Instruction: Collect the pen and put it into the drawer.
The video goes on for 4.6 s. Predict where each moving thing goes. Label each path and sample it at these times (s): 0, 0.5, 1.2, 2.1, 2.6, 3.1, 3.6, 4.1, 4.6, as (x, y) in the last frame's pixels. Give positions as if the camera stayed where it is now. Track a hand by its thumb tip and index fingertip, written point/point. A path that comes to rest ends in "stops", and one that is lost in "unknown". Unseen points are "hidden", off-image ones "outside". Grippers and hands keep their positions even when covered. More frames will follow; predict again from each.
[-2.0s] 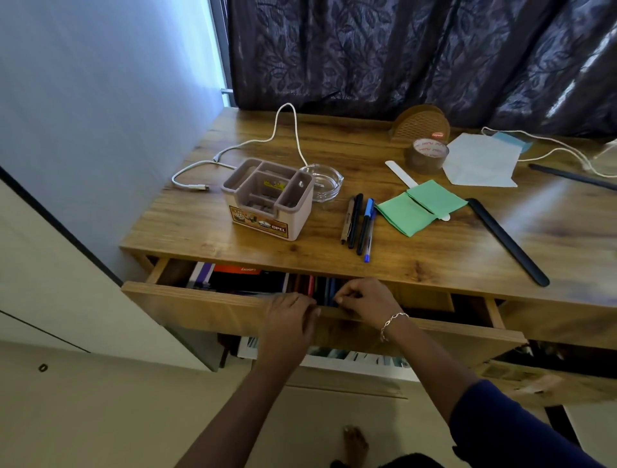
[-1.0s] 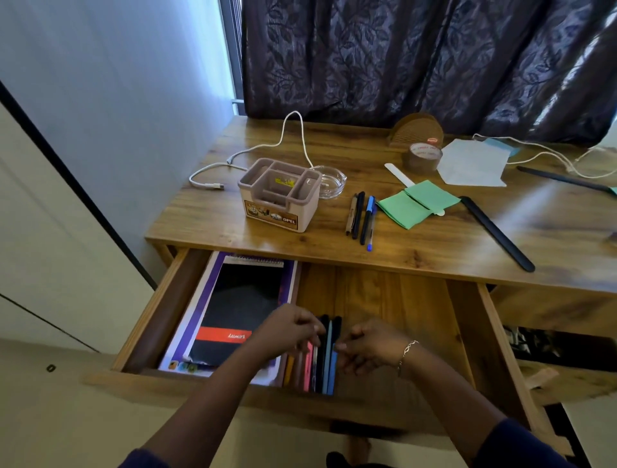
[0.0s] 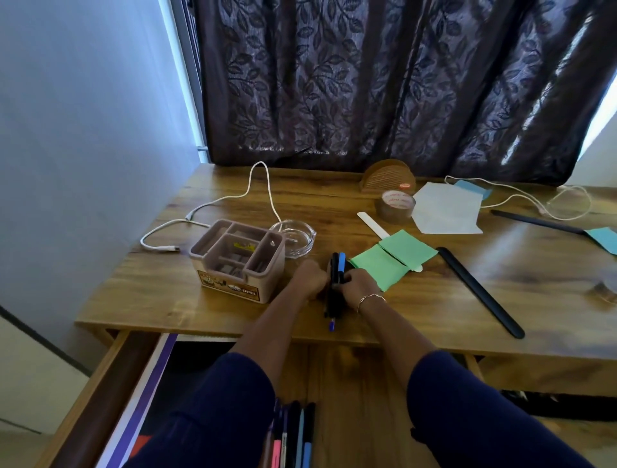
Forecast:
bunch of black and blue pens: (335, 287) (334, 290) (339, 275) (341, 457) (328, 461) stops
left hand: (326, 278)/(328, 280) (326, 284)/(326, 278) (333, 268)/(329, 266) (336, 449)/(334, 444) (319, 431)/(319, 415) (319, 435)/(315, 422) (323, 440)/(329, 392) (318, 444)/(331, 392) (309, 429)/(307, 388)
right hand: (332, 282)/(338, 283) (333, 288)/(333, 275) (337, 279)/(336, 256) (337, 464)/(338, 441) (345, 448)/(344, 446) (350, 448)/(349, 444) (332, 461)/(345, 401) outside/(343, 402) (355, 452)/(358, 404)

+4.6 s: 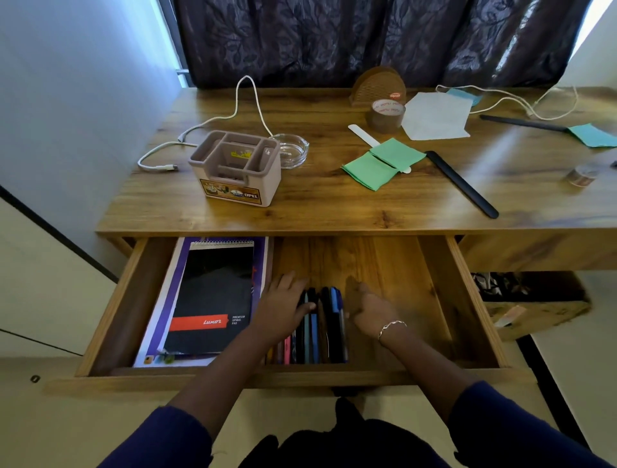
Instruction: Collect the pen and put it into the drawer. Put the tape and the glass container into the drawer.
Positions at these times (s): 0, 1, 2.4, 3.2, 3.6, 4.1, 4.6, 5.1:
wooden drawer with notebooks and markers: (291, 380) (299, 343) (292, 257) (273, 258) (273, 258) hidden hidden hidden
left hand: (313, 300)/(309, 273) (282, 297)/(281, 286) (285, 252)/(285, 230) (333, 217)/(313, 198) (389, 179)/(376, 159) (408, 156)/(391, 141) (393, 103)/(378, 101) (379, 80)/(373, 104)
right hand: (352, 314)/(354, 283) (281, 320)/(283, 300) (300, 254)/(304, 230) (348, 227)/(350, 209) (394, 185)/(390, 178) (417, 158)/(410, 147) (388, 124)/(390, 99) (372, 114)/(379, 111)

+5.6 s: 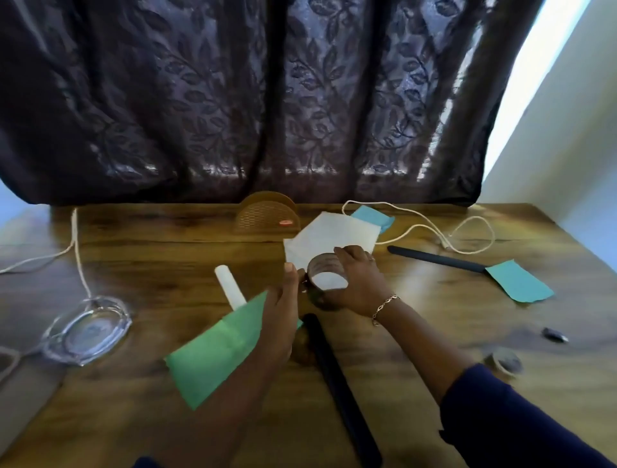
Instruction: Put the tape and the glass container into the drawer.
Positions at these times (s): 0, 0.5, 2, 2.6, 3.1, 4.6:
large brown tape roll: (328, 280) (479, 294) (612, 391) stops
small tape roll: (504, 364) (504, 364) (512, 364) (547, 390) stops
small black USB adapter: (554, 335) hidden (564, 337) outside hidden hidden
round clear glass container: (88, 330) (88, 330) (88, 330) (88, 330) (88, 330) (100, 321)
left hand: (294, 258)/(301, 267) (476, 270)/(480, 278) (541, 375)/(526, 335) (564, 397)/(569, 368) (518, 386)/(496, 337) (79, 290)/(52, 310)
right hand: (316, 294)/(331, 245) (477, 311)/(486, 258) (560, 336)/(547, 333) outside (616, 342)/outside (120, 283)/(101, 305)

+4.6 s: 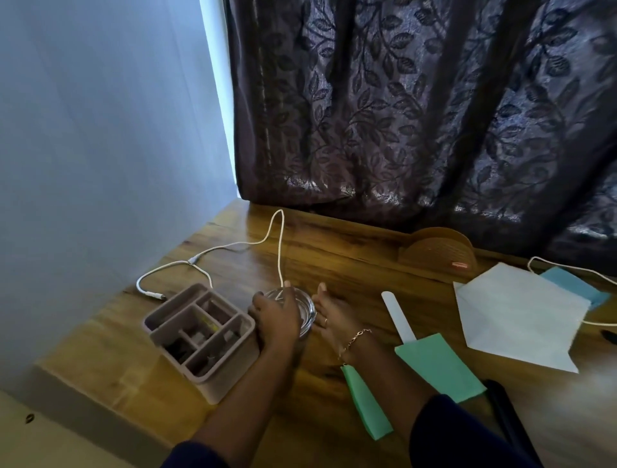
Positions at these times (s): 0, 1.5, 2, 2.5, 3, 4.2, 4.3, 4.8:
round clear glass container: (292, 312) outside outside outside outside stops
left hand: (287, 281)/(260, 290) outside outside outside outside unknown
right hand: (317, 285)/(300, 299) outside outside outside outside unknown

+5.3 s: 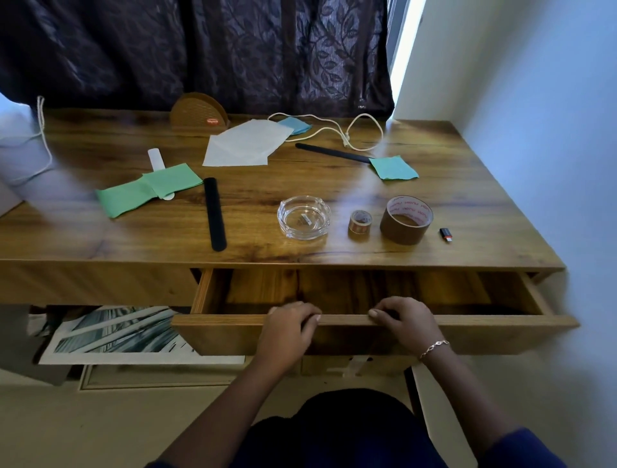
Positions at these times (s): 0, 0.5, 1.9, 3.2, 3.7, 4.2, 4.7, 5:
large brown tape roll: (406, 219) (406, 219) (411, 220) (237, 420) (223, 452) stops
small tape roll: (360, 222) (360, 222) (360, 222) (360, 222) (360, 222) (360, 222) (358, 226) (341, 291)
plain wooden drawer: (371, 333) (385, 416) outside stops
left hand: (319, 308)/(323, 303) (326, 396)/(330, 390) (396, 220)/(393, 219) (199, 405)/(216, 354) (203, 418)/(216, 363) (302, 319)/(289, 283) (293, 339)/(280, 290) (274, 352)/(262, 313)
right hand: (370, 310)/(369, 311) (382, 396)/(387, 404) (407, 221)/(407, 197) (235, 455)/(236, 364) outside/(221, 383) (338, 277)/(336, 266) (356, 227)/(353, 213) (330, 296)/(325, 278)

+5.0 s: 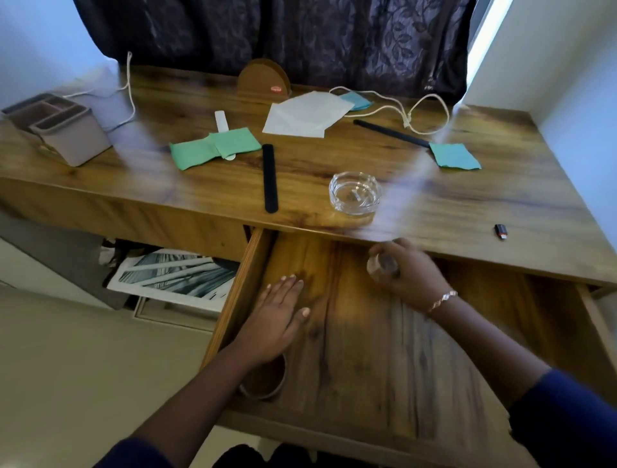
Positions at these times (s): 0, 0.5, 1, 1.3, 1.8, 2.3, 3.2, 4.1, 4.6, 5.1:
small tape roll: (382, 266) (304, 384) (299, 394) stops
small black USB adapter: (500, 232) (500, 232) (500, 232) (500, 232) (501, 230) (495, 233) (333, 399) (328, 404) stops
round clear glass container: (355, 193) (355, 193) (355, 193) (355, 193) (355, 193) (355, 193) (355, 193) (355, 193) (356, 194) (372, 220)
left hand: (312, 309)/(303, 275) (298, 339)/(301, 310) (310, 338)/(309, 306) (392, 304)/(374, 269) (488, 260)/(476, 220) (474, 267)/(458, 227) (340, 339)/(331, 303) (360, 269)/(347, 236) (335, 174)/(331, 179) (344, 187)/(353, 198)
right hand: (370, 269)/(367, 253) (299, 384)/(295, 346) (315, 371)/(303, 346) (403, 314)/(396, 308) (505, 229)/(497, 223) (497, 232)/(489, 226) (337, 388)/(330, 391) (367, 286)/(368, 283) (389, 172)/(379, 186) (426, 188)/(398, 214)

